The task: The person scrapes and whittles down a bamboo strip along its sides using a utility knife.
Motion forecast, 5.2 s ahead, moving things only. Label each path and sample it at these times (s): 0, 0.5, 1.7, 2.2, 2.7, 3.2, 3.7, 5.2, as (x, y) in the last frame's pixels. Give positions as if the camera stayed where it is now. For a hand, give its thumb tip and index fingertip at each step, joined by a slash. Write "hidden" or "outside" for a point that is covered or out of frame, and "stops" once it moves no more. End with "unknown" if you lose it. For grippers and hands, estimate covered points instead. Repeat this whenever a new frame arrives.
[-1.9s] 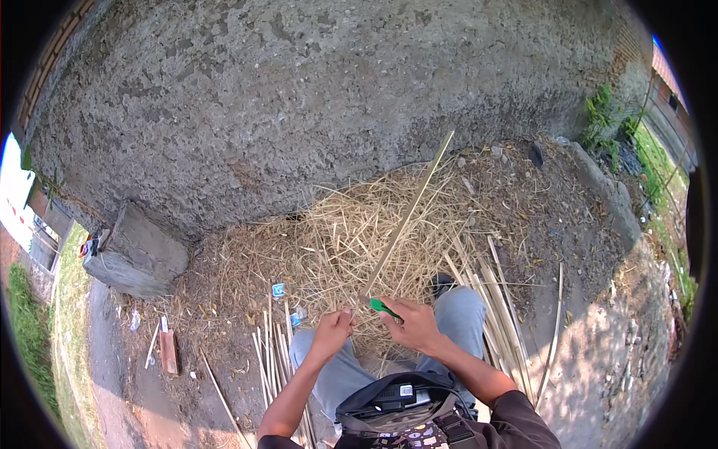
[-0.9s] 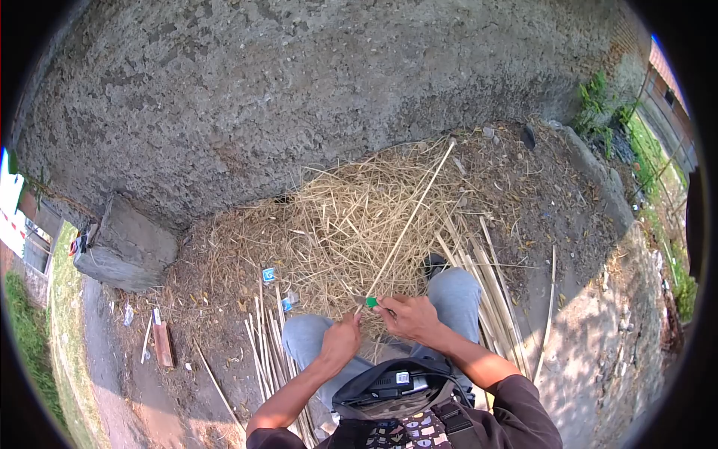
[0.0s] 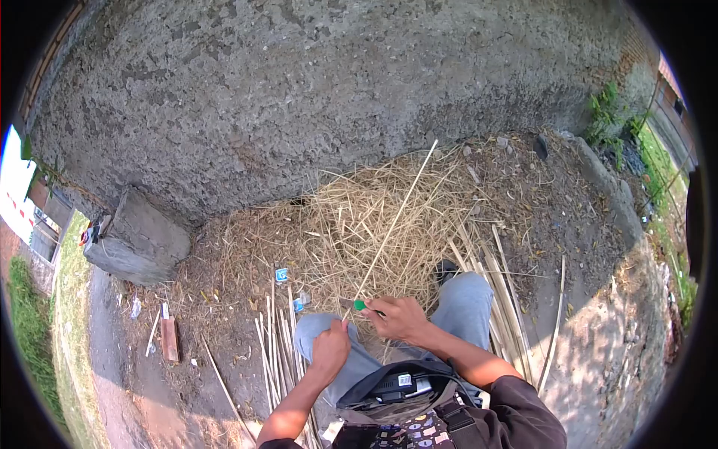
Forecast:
long thin bamboo strip: (377, 256) (374, 251) (378, 285) (369, 273) (388, 271) (386, 269) (386, 268) (376, 262)
green utility knife: (363, 306) (380, 269) (430, 229) (408, 248) (403, 263) (399, 288) (382, 311) (372, 308)
left hand: (347, 322)/(340, 330) (344, 322)/(339, 331) (330, 360)/(322, 368) (329, 353)/(323, 353) (357, 322)/(367, 326) (366, 304)/(373, 317) (370, 309)/(375, 313) (360, 310)/(363, 315)
right hand: (367, 312)/(371, 306) (384, 273)/(388, 269) (429, 235)/(434, 230) (410, 252)/(411, 252) (386, 271)/(385, 278) (402, 292)/(402, 278) (390, 318)/(386, 307) (376, 315)/(376, 307)

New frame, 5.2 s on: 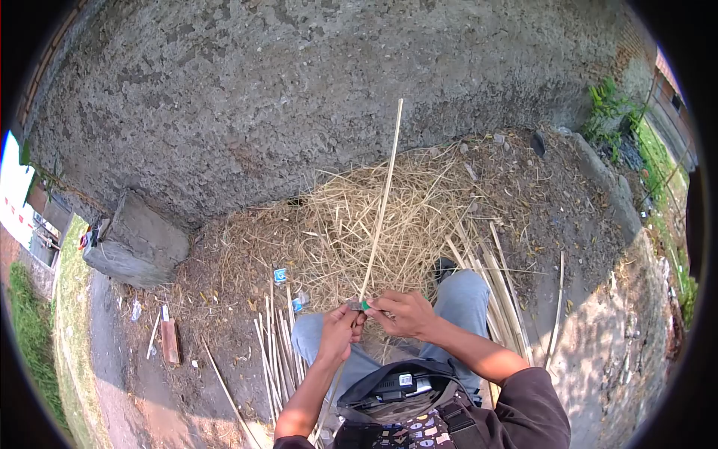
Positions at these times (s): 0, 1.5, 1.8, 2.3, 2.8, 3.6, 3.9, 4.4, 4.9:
long thin bamboo strip: (371, 260) (372, 262) (371, 259) (397, 289) (386, 317) (372, 270) (373, 272) (373, 276) (378, 297)
green utility knife: (368, 306) (371, 299) (368, 298) (437, 242) (465, 209) (380, 303) (375, 306) (374, 298) (425, 231)
left hand: (357, 309)/(359, 314) (354, 309)/(365, 317) (350, 309)/(361, 315) (360, 342)/(369, 349) (336, 377)/(345, 382) (357, 301)/(364, 307) (357, 303)/(359, 310) (361, 302)/(364, 311) (347, 345)/(356, 350)
right hand: (372, 314)/(372, 306) (373, 307)/(375, 300) (372, 304)/(372, 297) (432, 241)/(437, 240) (460, 206)/(465, 207) (378, 307)/(382, 302) (375, 311)/(378, 305) (373, 304)/(376, 300) (420, 231)/(424, 230)

